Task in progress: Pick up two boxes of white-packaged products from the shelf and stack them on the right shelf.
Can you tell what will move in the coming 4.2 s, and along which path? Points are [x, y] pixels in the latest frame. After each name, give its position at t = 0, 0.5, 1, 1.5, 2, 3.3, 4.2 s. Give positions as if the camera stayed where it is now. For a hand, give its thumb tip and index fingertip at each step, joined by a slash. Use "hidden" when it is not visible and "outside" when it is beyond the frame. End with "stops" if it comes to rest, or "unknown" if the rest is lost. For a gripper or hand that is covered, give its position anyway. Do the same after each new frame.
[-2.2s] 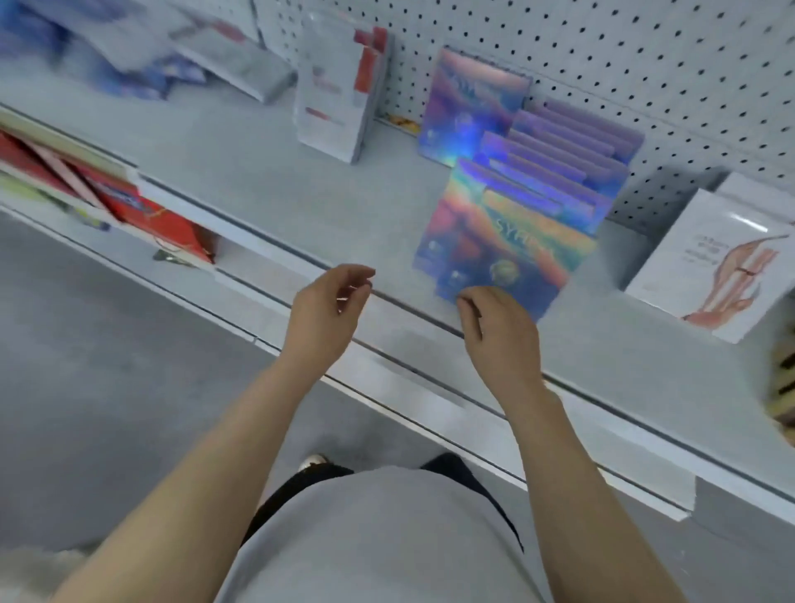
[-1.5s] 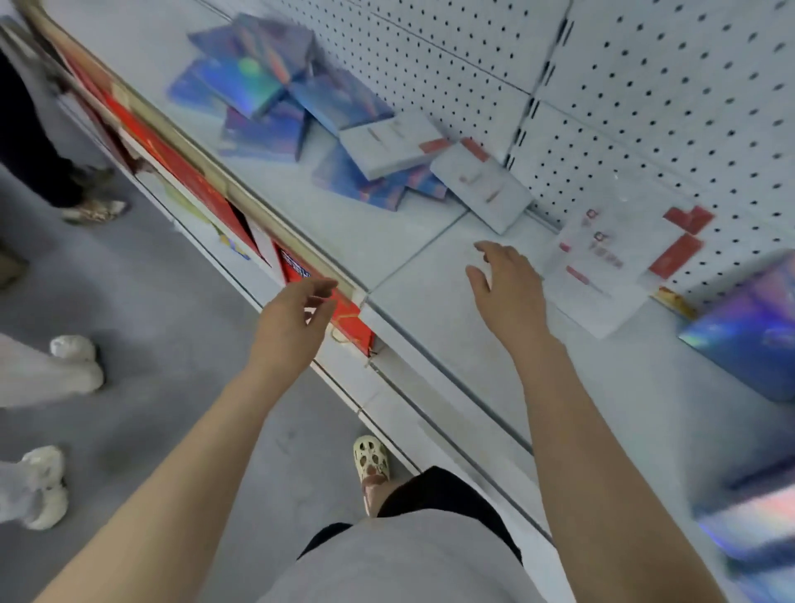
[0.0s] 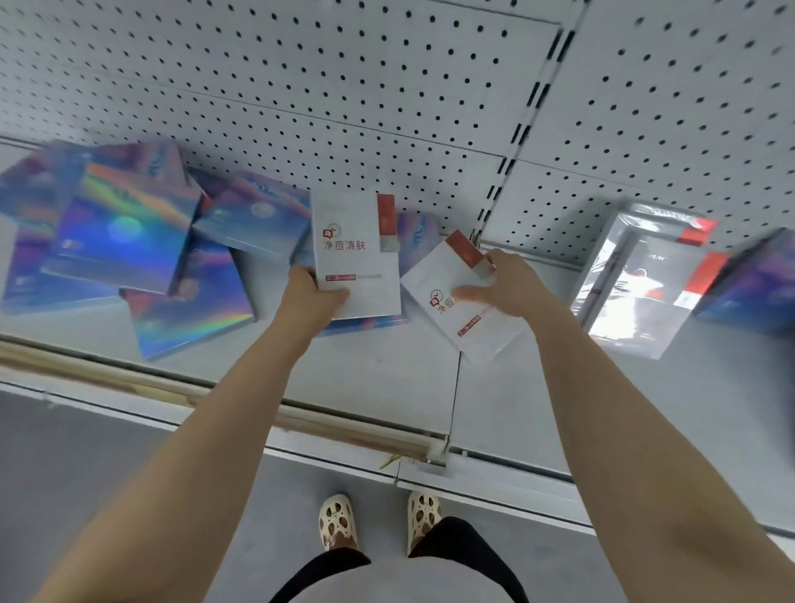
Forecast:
white box with red corner: [355, 255] [413, 283] [513, 285] [569, 315] [654, 344] [648, 328] [648, 328]
white box with red corner: [462, 298] [543, 345] [633, 319] [627, 310] [627, 261] stops
blue holographic SYRINX box: [420, 236] [420, 236] [420, 236] [420, 236] [420, 236] [420, 236] [477, 263]
blue holographic SYRINX box: [360, 323] [360, 323] [360, 323] [360, 323] [360, 323] [360, 323] [360, 289]
left hand: [344, 291]/[325, 269] [378, 296]/[378, 292] [478, 305]/[476, 284] [533, 330]/[537, 313] [599, 368]/[596, 331] [319, 323]/[302, 294] [358, 307]/[339, 252]
right hand: [450, 292]/[478, 275] [582, 346]/[585, 343] [680, 325]/[700, 306] [707, 282]/[719, 262] [694, 314]/[699, 291] [425, 273]/[445, 258] [487, 271]/[517, 257]

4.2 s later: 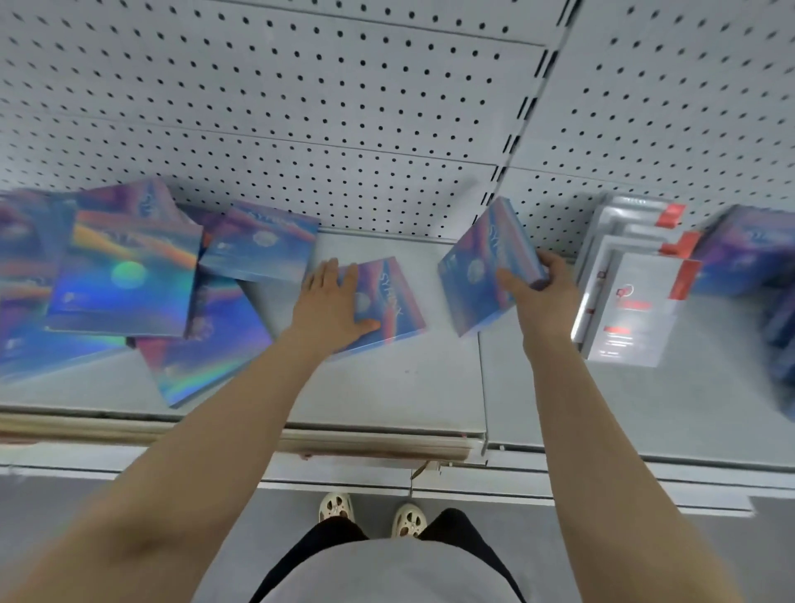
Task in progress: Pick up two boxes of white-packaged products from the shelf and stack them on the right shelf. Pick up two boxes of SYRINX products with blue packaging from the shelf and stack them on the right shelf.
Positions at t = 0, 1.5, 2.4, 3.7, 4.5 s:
blue holographic SYRINX box: [488, 266] outside [755, 286] outside outside
blue holographic SYRINX box: [379, 305] [619, 395] [713, 286] [743, 285] [750, 274]
left hand: [377, 322]/[348, 272] [584, 347]/[585, 369] [686, 258]/[698, 271] [736, 307]/[709, 266] [718, 332]/[717, 314]
right hand: [503, 272]/[528, 256] outside outside/[790, 247] outside/[784, 235] [786, 293]/[766, 275]

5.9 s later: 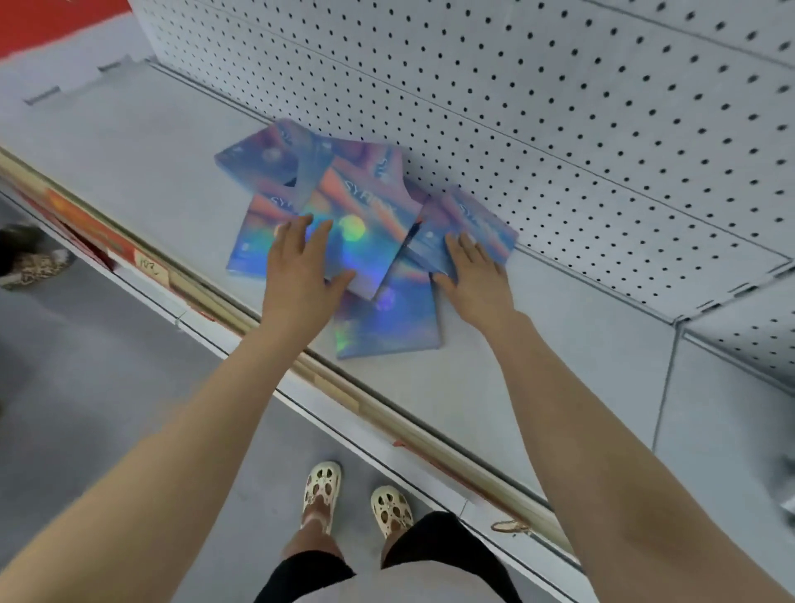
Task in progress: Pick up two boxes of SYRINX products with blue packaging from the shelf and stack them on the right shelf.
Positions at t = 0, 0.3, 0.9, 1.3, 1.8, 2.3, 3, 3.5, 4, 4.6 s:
blue holographic SYRINX box: [462, 233] [471, 274] [474, 291] [545, 353] outside outside outside outside outside outside
blue holographic SYRINX box: [358, 226] [358, 227] [363, 230] [413, 269] [618, 447] outside outside outside outside outside
left hand: [347, 274]/[322, 227] [356, 267]/[317, 202] [356, 254]/[309, 188] [392, 246]/[384, 234] [580, 381]/[576, 387] outside outside outside outside outside
right hand: [435, 272]/[452, 237] [476, 322]/[466, 288] [498, 269]/[524, 287] [610, 353]/[619, 363] outside outside outside outside outside outside

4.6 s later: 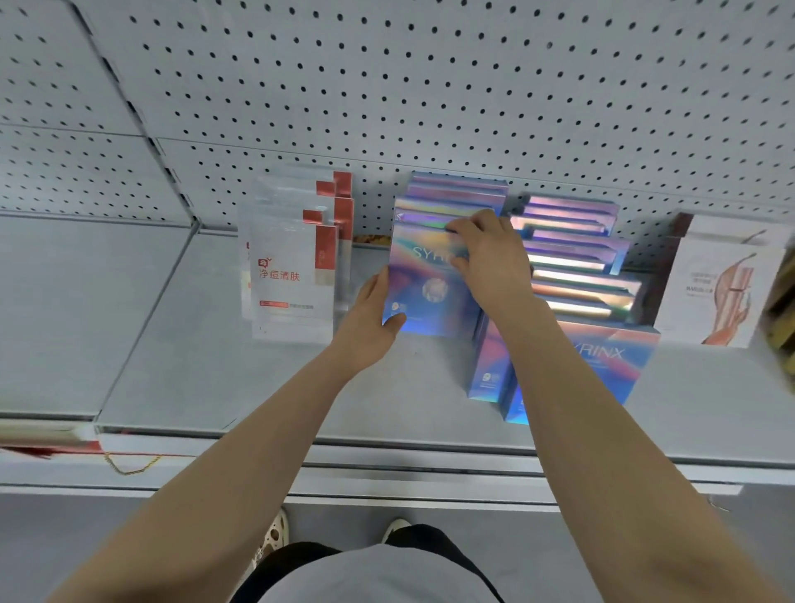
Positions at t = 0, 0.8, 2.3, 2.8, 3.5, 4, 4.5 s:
blue holographic SYRINX box: [432, 281] [429, 262] stops
blue holographic SYRINX box: outside outside outside outside outside outside [162, 402]
blue holographic SYRINX box: outside outside outside outside outside outside [55, 325]
left hand: [399, 314]/[386, 264] [244, 341]/[256, 319] outside outside outside outside outside
right hand: [458, 261]/[454, 229] [365, 298]/[366, 274] outside outside outside outside [163, 393]/[187, 380]

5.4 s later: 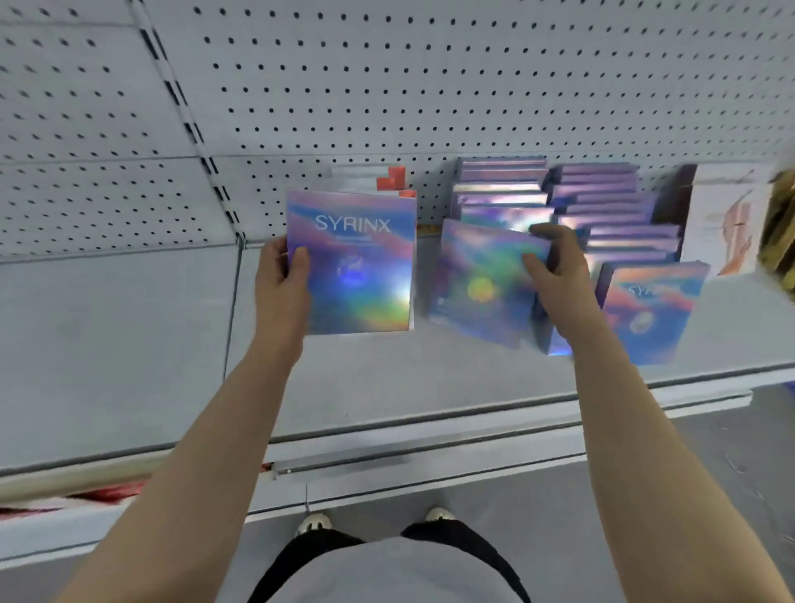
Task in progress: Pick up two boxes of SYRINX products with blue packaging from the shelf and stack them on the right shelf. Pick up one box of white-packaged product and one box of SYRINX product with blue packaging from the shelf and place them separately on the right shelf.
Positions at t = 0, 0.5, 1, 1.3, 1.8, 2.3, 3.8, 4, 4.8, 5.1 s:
blue holographic SYRINX box: [487, 283] [475, 268] [446, 227] [446, 227] [446, 227] [446, 227] hidden hidden hidden hidden
blue holographic SYRINX box: [352, 262] [406, 291] [487, 300] [509, 284] [501, 281] [498, 273] stops
left hand: [300, 254]/[303, 246] [350, 290]/[349, 283] [442, 292]/[437, 284] [474, 310]/[456, 272] [469, 310]/[445, 263] [422, 321]/[424, 297] outside outside outside outside
right hand: [529, 258]/[530, 233] [515, 240]/[500, 215] [493, 270]/[482, 238] [518, 264]/[508, 241] [515, 271]/[509, 235] [491, 266]/[487, 241] outside outside outside outside

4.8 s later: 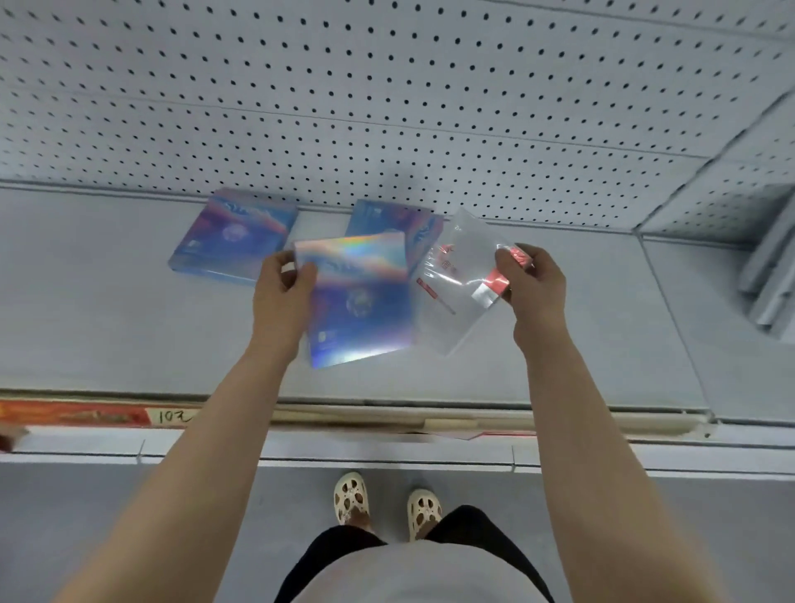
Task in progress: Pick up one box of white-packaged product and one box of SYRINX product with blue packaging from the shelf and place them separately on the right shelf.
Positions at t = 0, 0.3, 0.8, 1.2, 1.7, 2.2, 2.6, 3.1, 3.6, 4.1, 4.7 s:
white box with red corner: [462, 281] [595, 331] outside outside outside outside outside outside outside outside hidden
blue holographic SYRINX box: [356, 298] [468, 308] [776, 424] outside [793, 314] outside outside outside outside outside hidden
left hand: [310, 266]/[302, 259] [426, 264]/[430, 263] [750, 374]/[746, 369] [785, 316]/[775, 309] [793, 278]/[794, 273] outside outside outside outside [683, 441]/[681, 417] [382, 345]/[377, 324]
right hand: [498, 257]/[504, 252] [659, 310]/[663, 306] outside outside outside outside outside outside outside [743, 362]/[723, 346] [456, 249]/[468, 244]

